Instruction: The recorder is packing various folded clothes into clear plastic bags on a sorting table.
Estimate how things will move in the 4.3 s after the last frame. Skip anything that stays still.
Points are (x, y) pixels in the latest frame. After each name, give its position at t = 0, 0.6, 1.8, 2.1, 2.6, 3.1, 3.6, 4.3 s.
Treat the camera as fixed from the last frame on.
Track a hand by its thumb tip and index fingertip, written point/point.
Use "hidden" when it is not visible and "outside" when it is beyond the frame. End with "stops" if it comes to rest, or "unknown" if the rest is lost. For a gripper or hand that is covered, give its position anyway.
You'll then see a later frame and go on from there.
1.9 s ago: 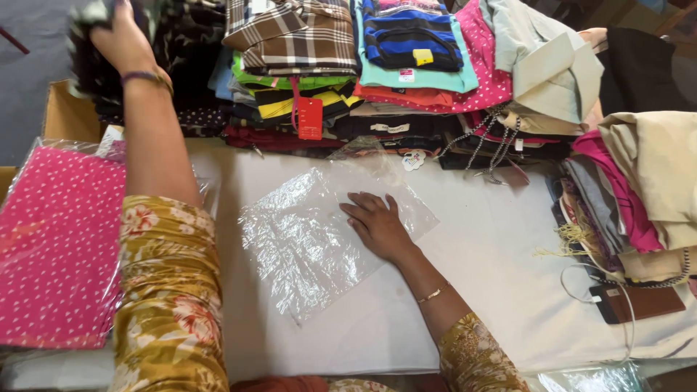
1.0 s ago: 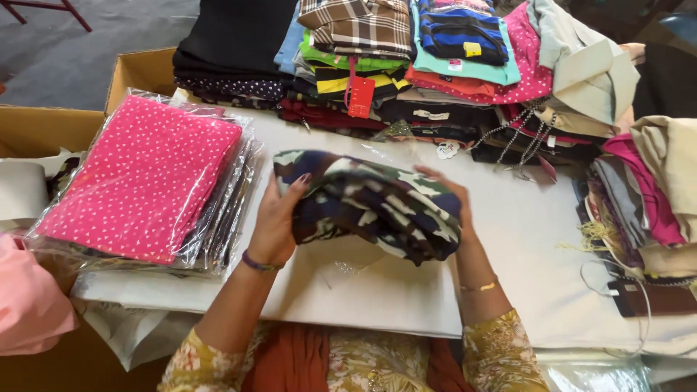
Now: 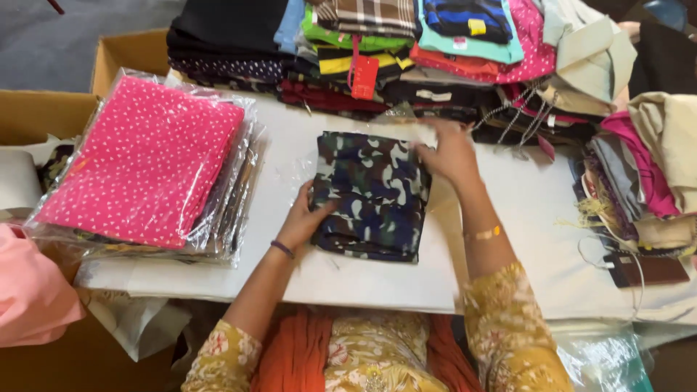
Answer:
green camouflage garment: (370, 196) (371, 201) (370, 202) (371, 200) (384, 195) (429, 174) (418, 182) (389, 284)
clear plastic bag: (300, 180) (300, 180) (300, 180) (300, 180) (300, 180) (351, 198) (356, 197) (392, 189)
left hand: (335, 205)/(325, 185) (332, 209)/(318, 205) (350, 221)/(316, 188) (358, 223)/(335, 193) (378, 246)/(388, 208) (325, 209)/(318, 208) (343, 254)/(348, 230) (363, 222)/(370, 212)
right hand: (410, 148)/(422, 123) (399, 204)/(425, 173) (397, 199)/(386, 179) (385, 183)/(387, 181) (377, 195)/(384, 186) (424, 167)/(424, 170) (408, 179)/(415, 180) (422, 301)/(402, 284)

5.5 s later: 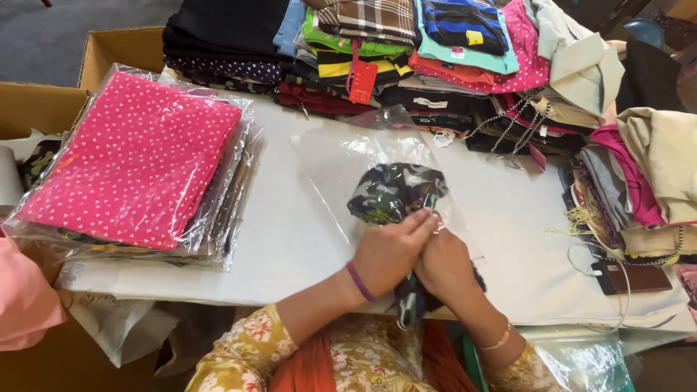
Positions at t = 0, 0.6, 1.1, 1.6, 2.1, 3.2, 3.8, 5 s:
green camouflage garment: (405, 212) (435, 189) (400, 214) (397, 228) (391, 218) (375, 209) (354, 196) (340, 179)
clear plastic bag: (381, 180) (430, 184) (397, 220) (396, 226) (391, 217) (377, 211) (362, 203) (348, 196)
left hand: (421, 235)/(432, 215) (456, 310)/(452, 243) (313, 156)/(315, 156) (340, 174)/(338, 168) (344, 171)/(340, 177) (333, 172)/(324, 164) (342, 176)/(329, 148) (323, 260)/(328, 237)
right hand: (415, 246)/(421, 230) (450, 190)/(435, 174) (398, 229)/(391, 203) (382, 221)/(378, 191) (349, 228)/(350, 180) (393, 240)/(388, 207) (435, 221)/(436, 208) (417, 217)/(411, 209)

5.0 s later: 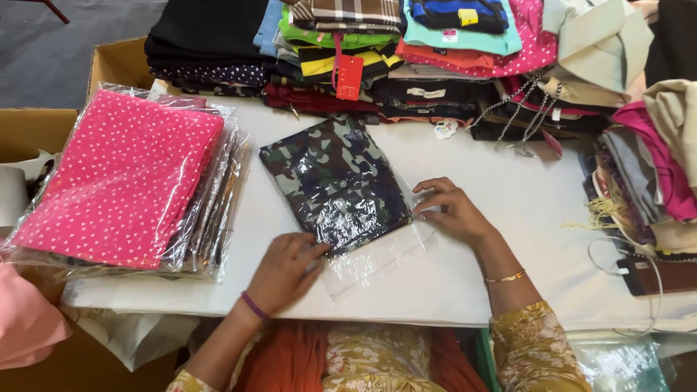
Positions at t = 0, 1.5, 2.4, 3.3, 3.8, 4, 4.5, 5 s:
green camouflage garment: (335, 183) (337, 182) (334, 186) (403, 171) (362, 200) (334, 193) (129, 164) (130, 152)
clear plastic bag: (343, 201) (337, 184) (334, 186) (403, 171) (362, 200) (334, 193) (129, 164) (130, 152)
left hand: (320, 269)/(324, 245) (308, 243)/(302, 224) (324, 257)/(319, 234) (316, 163)/(323, 149) (310, 197)/(297, 168) (284, 200)/(285, 174) (110, 212)/(90, 195) (118, 223)/(90, 195)
right hand: (421, 218)/(413, 210) (412, 204)/(415, 203) (403, 222)/(395, 213) (488, 167)/(455, 162) (422, 203)/(428, 167) (401, 183)/(396, 160) (203, 106)/(173, 98) (148, 197)/(128, 155)

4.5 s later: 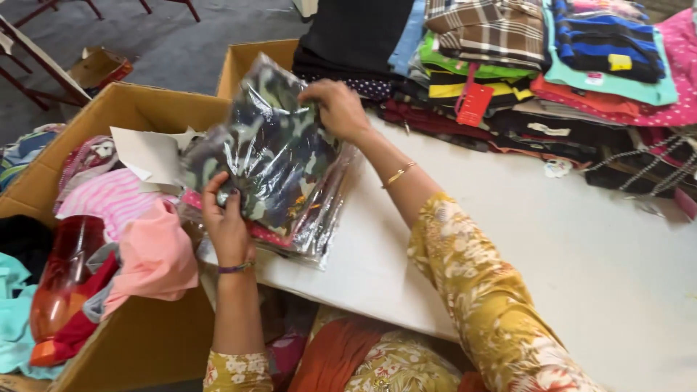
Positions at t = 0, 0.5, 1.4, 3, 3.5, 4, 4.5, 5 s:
clear plastic bag: hidden hidden hidden hidden hidden hidden (534, 273) (456, 208)
left hand: (237, 191)/(226, 174) (241, 201)/(223, 173) (222, 182)/(200, 160) (469, 227)/(477, 212) (471, 225)/(480, 213) (472, 223)/(483, 214) (480, 219)/(487, 191) (433, 177)/(433, 172)
right hand: (325, 109)/(303, 99) (270, 183)/(262, 144) (338, 249)/(318, 212) unknown

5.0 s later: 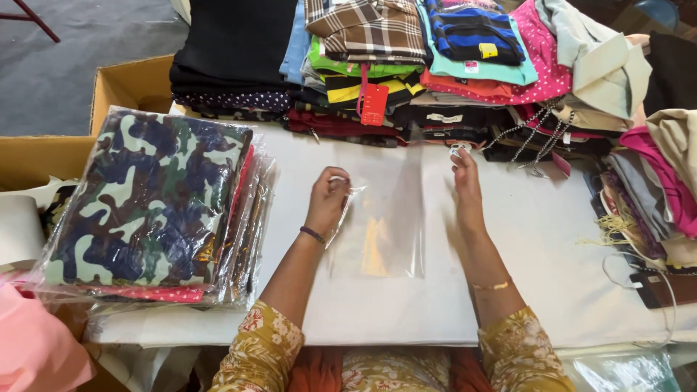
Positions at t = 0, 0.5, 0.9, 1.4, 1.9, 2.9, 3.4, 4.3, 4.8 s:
clear plastic bag: (379, 212) (365, 211) (385, 204) (340, 170) (366, 237) (372, 243) stops
black folded garment: (232, 46) (232, 46) (232, 46) (232, 46) (232, 46) (232, 46) (259, 8) (378, 78) (490, 144)
left hand: (353, 186)/(352, 181) (345, 187)/(335, 185) (327, 184)/(326, 174) (287, 214)/(302, 178) (390, 302)/(411, 277) (385, 203)/(385, 190) (387, 197)/(389, 177) (351, 193)/(361, 190) (406, 220)/(427, 231)
right hand: (460, 170)/(457, 153) (393, 216)/(394, 202) (494, 199)/(508, 178) (409, 214)/(411, 191) (428, 198)/(433, 160) (258, 105)/(258, 74) (241, 43)/(244, 30) unknown

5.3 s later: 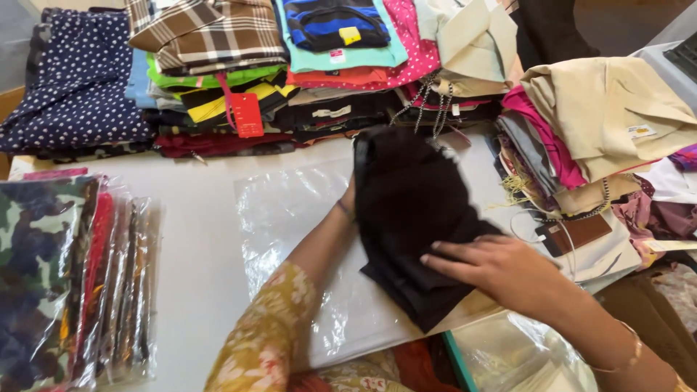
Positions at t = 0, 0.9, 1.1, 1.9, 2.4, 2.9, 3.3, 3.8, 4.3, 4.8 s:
clear plastic bag: (305, 256) (305, 256) (305, 256) (305, 256) (305, 256) (305, 256) (305, 256) (305, 256) (298, 261) (277, 247)
black folded garment: (419, 223) (459, 223) stops
navy polka-dot garment: (76, 85) (76, 85) (96, 96) (16, 85) (279, 270) (284, 230) (296, 234) (331, 194) (368, 171) (409, 168)
left hand: (388, 151)/(407, 150) (179, 102)/(158, 93) (117, 121)/(108, 137) (12, 37)/outside (309, 280)/(273, 246) (249, 229)/(222, 221) (296, 244)/(287, 219) (304, 264)/(296, 241) (285, 277)/(283, 276) (260, 279)/(256, 263)
right hand: (470, 282)/(421, 260) (335, 290)/(320, 265) (312, 285)/(299, 268) (313, 285)/(300, 265) (349, 232)/(305, 218) (315, 233)/(331, 182) (301, 216)/(299, 218) (331, 188)/(339, 180) (371, 170)/(375, 155) (407, 184)/(422, 156)

